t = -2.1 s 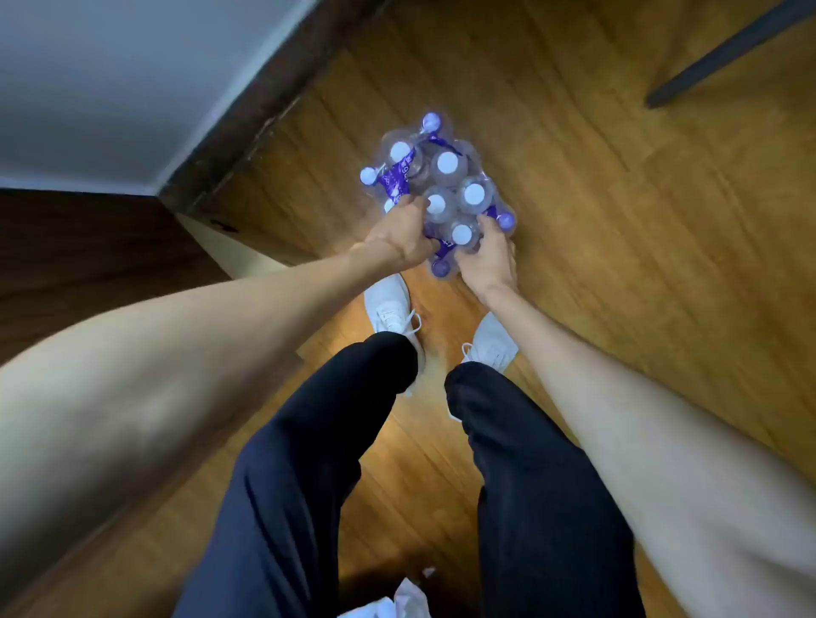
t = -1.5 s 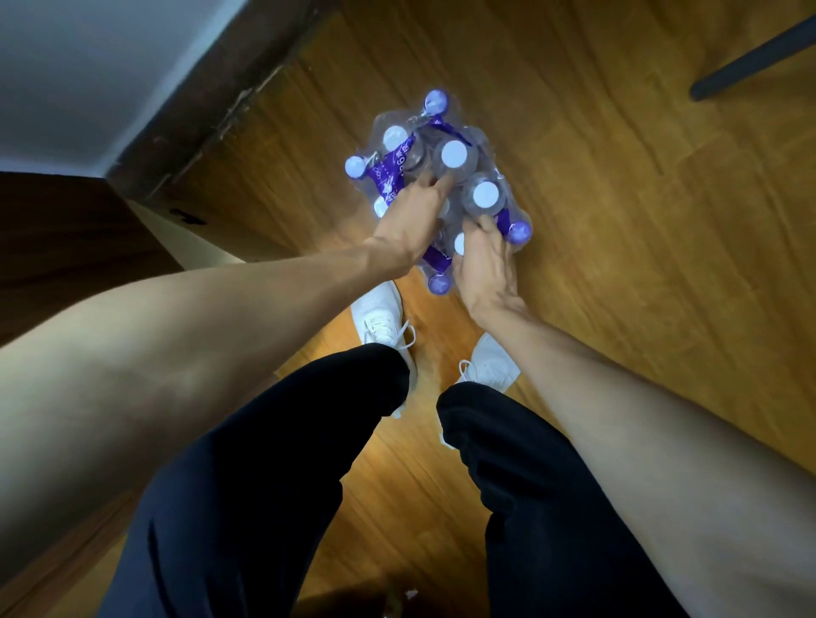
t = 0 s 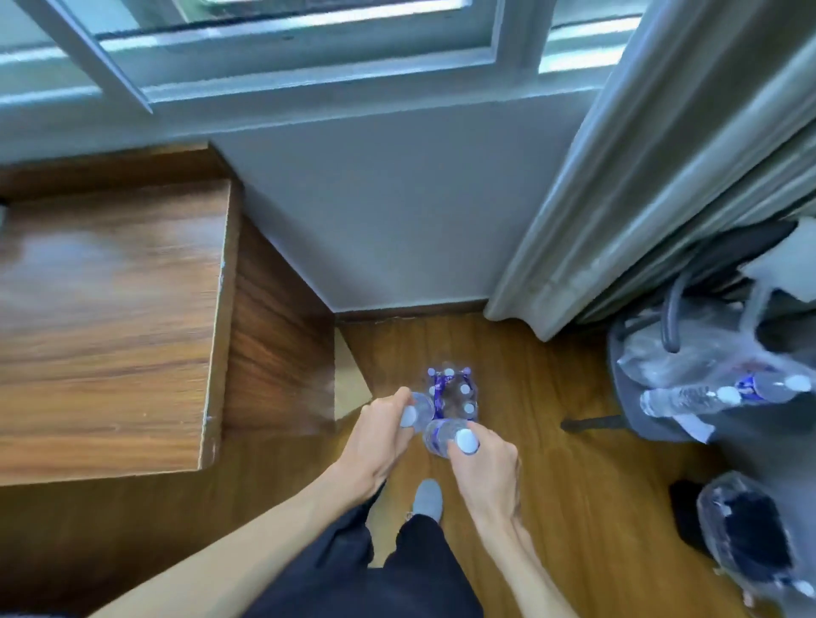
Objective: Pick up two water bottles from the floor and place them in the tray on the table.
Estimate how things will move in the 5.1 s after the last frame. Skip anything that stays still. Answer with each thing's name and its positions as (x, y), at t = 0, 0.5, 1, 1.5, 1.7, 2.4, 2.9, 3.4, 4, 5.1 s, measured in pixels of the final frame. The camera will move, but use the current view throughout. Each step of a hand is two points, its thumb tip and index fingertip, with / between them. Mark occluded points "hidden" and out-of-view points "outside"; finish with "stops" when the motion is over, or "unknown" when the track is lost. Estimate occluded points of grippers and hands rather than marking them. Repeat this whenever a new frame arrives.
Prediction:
clear water bottle with white cap: (417, 412) (231, 525) outside outside outside outside outside outside outside outside
clear water bottle with white cap: (449, 437) (281, 510) outside outside outside outside outside outside outside outside
left hand: (406, 421)/(407, 411) (202, 554)/(197, 548) outside outside outside outside outside outside outside outside
right hand: (462, 447)/(459, 452) (262, 520)/(267, 513) outside outside outside outside outside outside outside outside

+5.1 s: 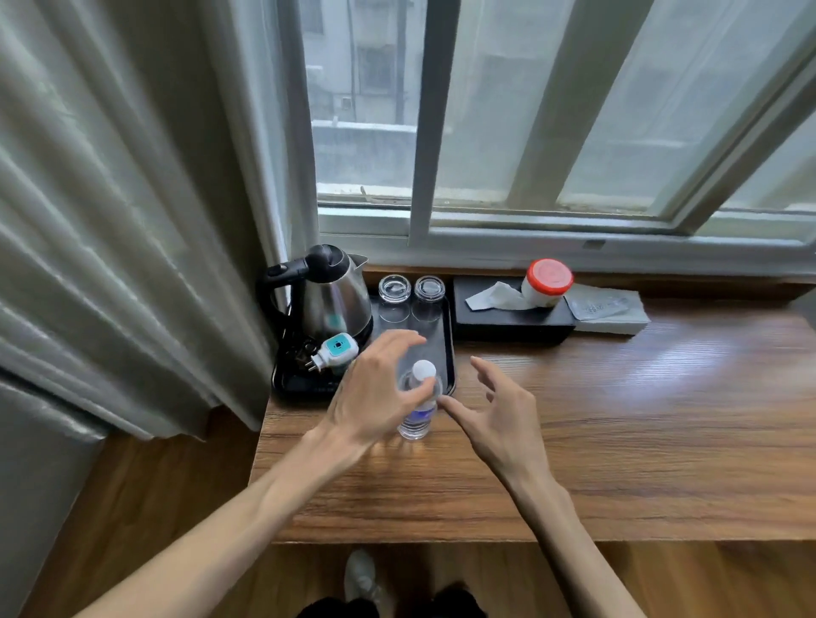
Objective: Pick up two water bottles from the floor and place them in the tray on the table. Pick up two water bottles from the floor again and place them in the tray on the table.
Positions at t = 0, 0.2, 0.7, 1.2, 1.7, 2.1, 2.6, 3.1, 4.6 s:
clear water bottle with white cap: hidden hidden hidden hidden hidden hidden outside outside (799, 499)
clear water bottle with white cap: hidden hidden hidden hidden hidden hidden outside outside (798, 518)
left hand: (434, 378)/(426, 338) (522, 401)/(521, 355) (732, 515)/(726, 451) outside outside outside outside outside (786, 502)/(791, 497)
right hand: (436, 398)/(469, 354) (538, 421)/(572, 382) (793, 564)/outside outside outside outside outside outside (790, 514)/(799, 514)

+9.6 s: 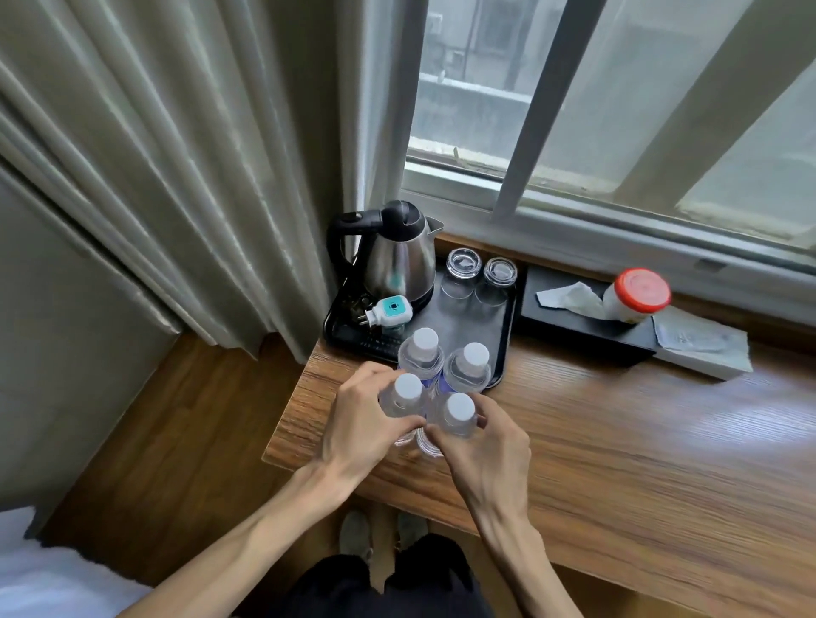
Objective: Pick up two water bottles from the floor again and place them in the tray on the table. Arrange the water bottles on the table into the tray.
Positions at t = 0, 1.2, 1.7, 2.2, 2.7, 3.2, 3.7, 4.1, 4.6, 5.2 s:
clear water bottle with white cap: (403, 405) (405, 404) (400, 407) (396, 413) (398, 410) (355, 385) (382, 265) (472, 263) stops
clear water bottle with white cap: (447, 423) (451, 423) (451, 426) (447, 430) (449, 427) (495, 443) (541, 336) (518, 290) (505, 278) (502, 275)
left hand: (427, 422)/(409, 369) (433, 419)/(412, 373) (426, 429)/(404, 370) (370, 349)/(394, 322) (419, 442)/(404, 377) (372, 411)/(355, 358) (395, 289)/(371, 237) (485, 287)/(474, 243) (483, 284)/(467, 254) (483, 278)/(462, 252)
right hand: (425, 426)/(456, 394) (429, 423)/(468, 391) (427, 429)/(475, 391) (485, 399)/(505, 360) (423, 433)/(468, 397) (480, 460)/(515, 421) (527, 345)/(560, 315) (502, 289)/(531, 267) (489, 279)/(517, 256) (487, 274)/(513, 252)

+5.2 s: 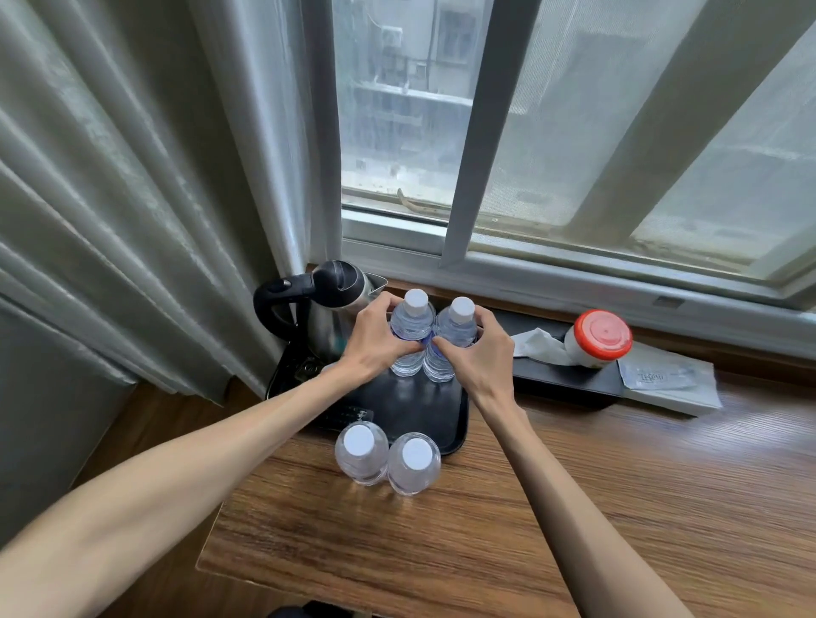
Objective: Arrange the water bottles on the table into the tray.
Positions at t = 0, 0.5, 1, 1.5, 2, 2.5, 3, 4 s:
clear water bottle with white cap: (362, 454) (362, 454) (362, 454) (360, 462) (367, 463) (396, 379) (397, 368) (397, 377)
clear water bottle with white cap: (413, 464) (413, 464) (413, 464) (411, 470) (419, 475) (443, 386) (441, 376) (440, 380)
left hand: (430, 343)/(406, 313) (426, 355)/(404, 302) (319, 448)/(341, 386) (383, 492)/(366, 424) (388, 488)/(372, 427) (422, 398)/(402, 358) (420, 388)/(399, 354) (416, 396)/(393, 361)
right hand: (434, 339)/(461, 310) (429, 348)/(466, 308) (464, 475)/(447, 410) (381, 495)/(420, 436) (398, 490)/(422, 445) (417, 394)/(448, 354) (416, 386)/(454, 347) (414, 386)/(447, 355)

